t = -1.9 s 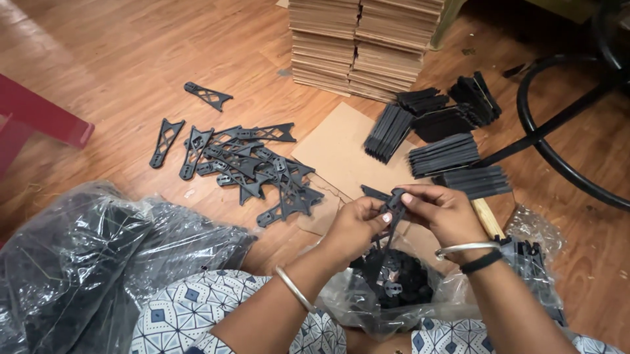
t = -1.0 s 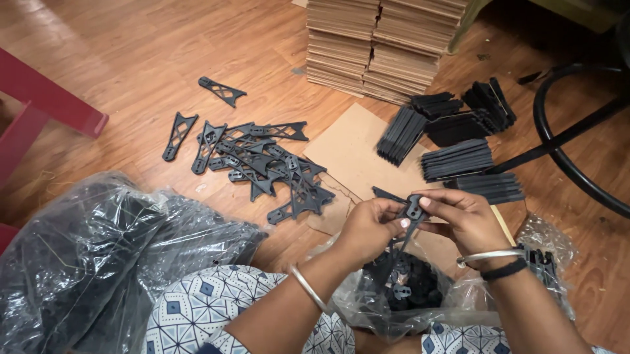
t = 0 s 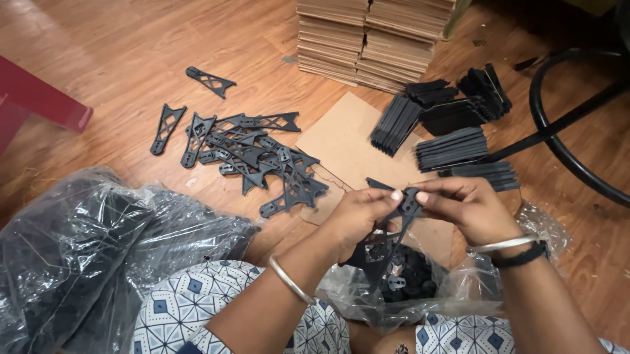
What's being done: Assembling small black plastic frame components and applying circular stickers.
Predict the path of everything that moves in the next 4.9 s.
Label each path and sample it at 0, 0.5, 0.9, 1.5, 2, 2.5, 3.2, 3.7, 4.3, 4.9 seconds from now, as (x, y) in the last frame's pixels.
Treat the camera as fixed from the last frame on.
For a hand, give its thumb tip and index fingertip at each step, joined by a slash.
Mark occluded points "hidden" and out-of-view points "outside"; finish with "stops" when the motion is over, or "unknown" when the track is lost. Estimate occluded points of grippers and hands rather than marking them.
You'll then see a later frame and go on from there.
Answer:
black plastic lattice frame: (387, 242) (389, 245) (386, 257) (385, 253) (386, 254) (378, 250) (376, 245) (375, 244) (389, 255) (395, 251)
left hand: (398, 198)/(404, 205) (399, 208)/(407, 205) (398, 218)/(397, 218) (400, 215)/(402, 215) (395, 209)/(399, 205) (390, 217)/(392, 219) (391, 213)/(393, 211) (397, 213)/(398, 216) (400, 214)/(397, 211) (407, 219)/(398, 216)
right hand: (425, 195)/(414, 188) (419, 200)/(414, 194) (409, 210)/(407, 211) (420, 204)/(413, 202) (417, 196)/(405, 195) (415, 198)/(407, 193) (422, 199)/(413, 195) (413, 213)/(411, 211) (425, 198)/(418, 200) (410, 206)/(415, 205)

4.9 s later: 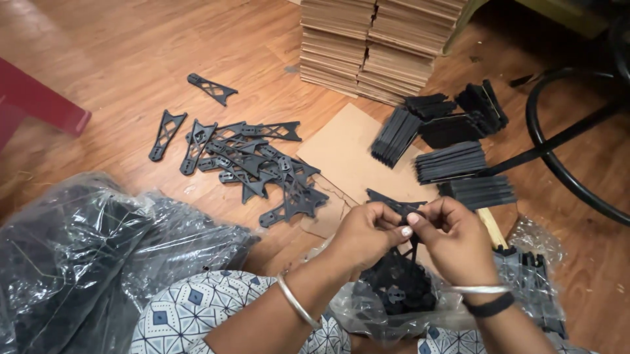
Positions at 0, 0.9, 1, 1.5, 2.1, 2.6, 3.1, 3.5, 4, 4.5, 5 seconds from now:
black plastic lattice frame: (398, 264) (414, 266) (416, 266) (405, 262) (391, 258) (384, 256) (384, 255) (380, 257) (373, 263) (384, 276) (375, 265)
small black rounded connector: (414, 220) (429, 216) (431, 217) (410, 208) (414, 212) (432, 209) (412, 213) (413, 214) (406, 219) (405, 239) (391, 220)
left hand: (409, 232)/(401, 228) (423, 232)/(417, 227) (422, 232)/(413, 231) (399, 216)/(401, 216) (408, 227)/(415, 225) (405, 231)/(413, 222) (404, 232)/(409, 220) (405, 224)/(405, 223) (409, 233)/(402, 226) (403, 245)/(389, 242) (393, 225)/(389, 230)
right hand: (413, 219)/(417, 218) (415, 216)/(427, 218) (412, 214)/(427, 218) (418, 220)/(414, 210) (433, 207)/(416, 208) (450, 205)/(437, 191) (433, 211)/(424, 196) (429, 215)/(423, 202) (414, 227)/(410, 220) (407, 235)/(411, 239) (395, 233)/(387, 226)

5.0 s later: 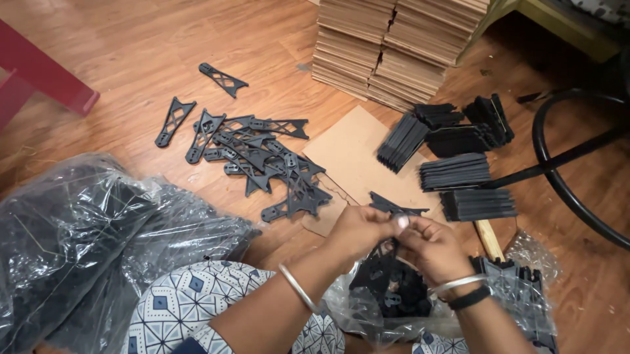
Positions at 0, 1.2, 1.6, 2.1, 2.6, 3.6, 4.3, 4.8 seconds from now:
black plastic lattice frame: (380, 262) (390, 258) (391, 239) (383, 233) (377, 248) (378, 261) (397, 279) (399, 274)
small black rounded connector: (399, 219) (420, 219) (415, 234) (445, 204) (414, 219) (410, 224) (417, 240) (415, 227)
left hand: (401, 223)/(397, 228) (403, 234)/(401, 230) (396, 238)/(395, 231) (392, 224)/(396, 213) (390, 229)/(398, 220) (411, 242)/(408, 232) (422, 252)/(412, 243) (406, 231)/(405, 227)
right hand: (402, 232)/(394, 225) (418, 228)/(409, 218) (409, 247)/(405, 230) (461, 213)/(454, 193) (431, 223)/(427, 206) (416, 228)/(411, 224) (422, 237)/(426, 236) (415, 229)/(406, 231)

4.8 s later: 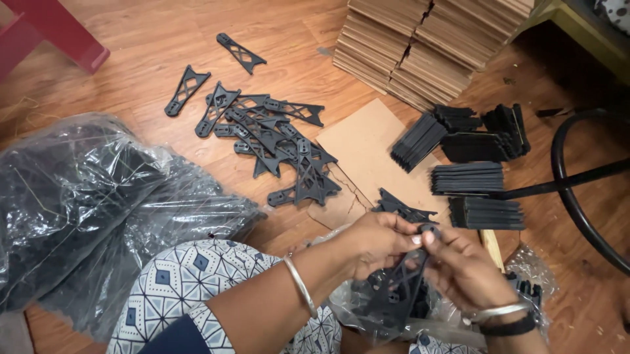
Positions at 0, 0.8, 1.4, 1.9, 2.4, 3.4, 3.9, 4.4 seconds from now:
black plastic lattice frame: (406, 279) (378, 295) (379, 279) (386, 281) (383, 288) (407, 274) stops
small black rounded connector: (428, 234) (397, 253) (405, 237) (413, 233) (406, 239) (444, 241) (456, 219) (437, 237)
left hand: (419, 237)/(417, 233) (403, 258)/(384, 253) (404, 236)/(398, 232) (434, 248)/(422, 249) (422, 248)/(418, 250) (431, 244)/(435, 262) (425, 244)/(432, 239) (423, 243)/(428, 253)
right hand: (428, 237)/(418, 237) (392, 268)/(388, 262) (404, 250)/(400, 245) (412, 255)/(404, 244) (406, 257)/(402, 254) (460, 241)/(445, 233) (473, 229)/(466, 212) (455, 233)/(442, 221)

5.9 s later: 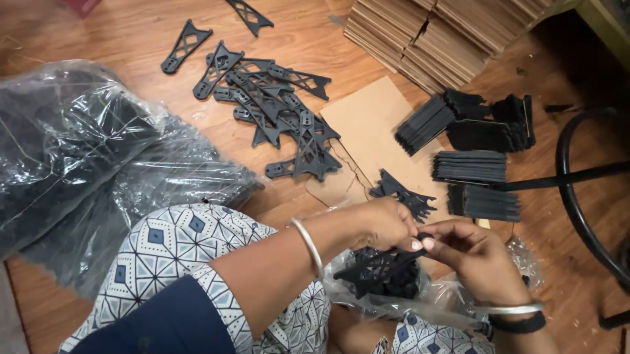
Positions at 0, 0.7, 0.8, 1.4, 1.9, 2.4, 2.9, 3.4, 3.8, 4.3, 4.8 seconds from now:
black plastic lattice frame: (388, 264) (406, 258) (411, 262) (402, 257) (397, 255) (358, 233) (352, 234) (401, 250) (398, 250) (390, 254) (392, 253)
small black rounded connector: (423, 240) (433, 223) (438, 226) (442, 223) (439, 226) (428, 235) (425, 254) (467, 211) (449, 215) (432, 226) (438, 230)
left hand: (419, 247)/(415, 238) (427, 231)/(425, 228) (427, 239)/(429, 234) (436, 238)/(425, 228) (418, 234)/(424, 224) (413, 236)/(411, 225) (408, 236)/(407, 224) (431, 220)/(429, 213) (422, 227)/(423, 216) (425, 226)/(423, 222) (431, 244)/(431, 231)
right hand: (429, 244)/(425, 233) (445, 224)/(435, 217) (452, 223)/(438, 213) (444, 228)/(438, 217) (445, 232)/(433, 222) (423, 243)/(417, 231) (412, 258)/(409, 245) (472, 218)/(471, 207) (460, 221)/(460, 200) (443, 230)/(438, 212) (451, 232)/(442, 221)

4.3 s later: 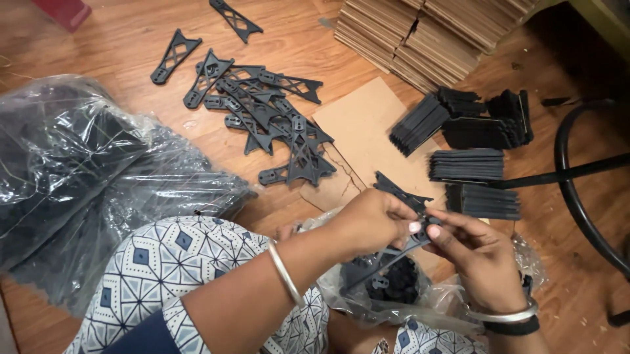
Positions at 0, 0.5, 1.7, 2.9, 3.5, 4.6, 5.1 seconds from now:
black plastic lattice frame: (384, 258) (385, 256) (405, 272) (382, 253) (381, 254) (385, 260) (390, 257)
small black rounded connector: (425, 227) (431, 231) (439, 229) (490, 236) (426, 233) (425, 219) (429, 220)
left hand: (417, 228)/(416, 223) (424, 246)/(424, 232) (422, 244)/(424, 236) (415, 236)/(420, 231) (406, 239)/(418, 228) (419, 220)/(415, 227) (424, 224)/(421, 222)
right hand: (436, 231)/(431, 212) (444, 233)/(435, 222) (457, 227)/(446, 219) (510, 237)/(495, 221) (448, 233)/(441, 219) (437, 231)/(422, 231) (432, 230)/(427, 232)

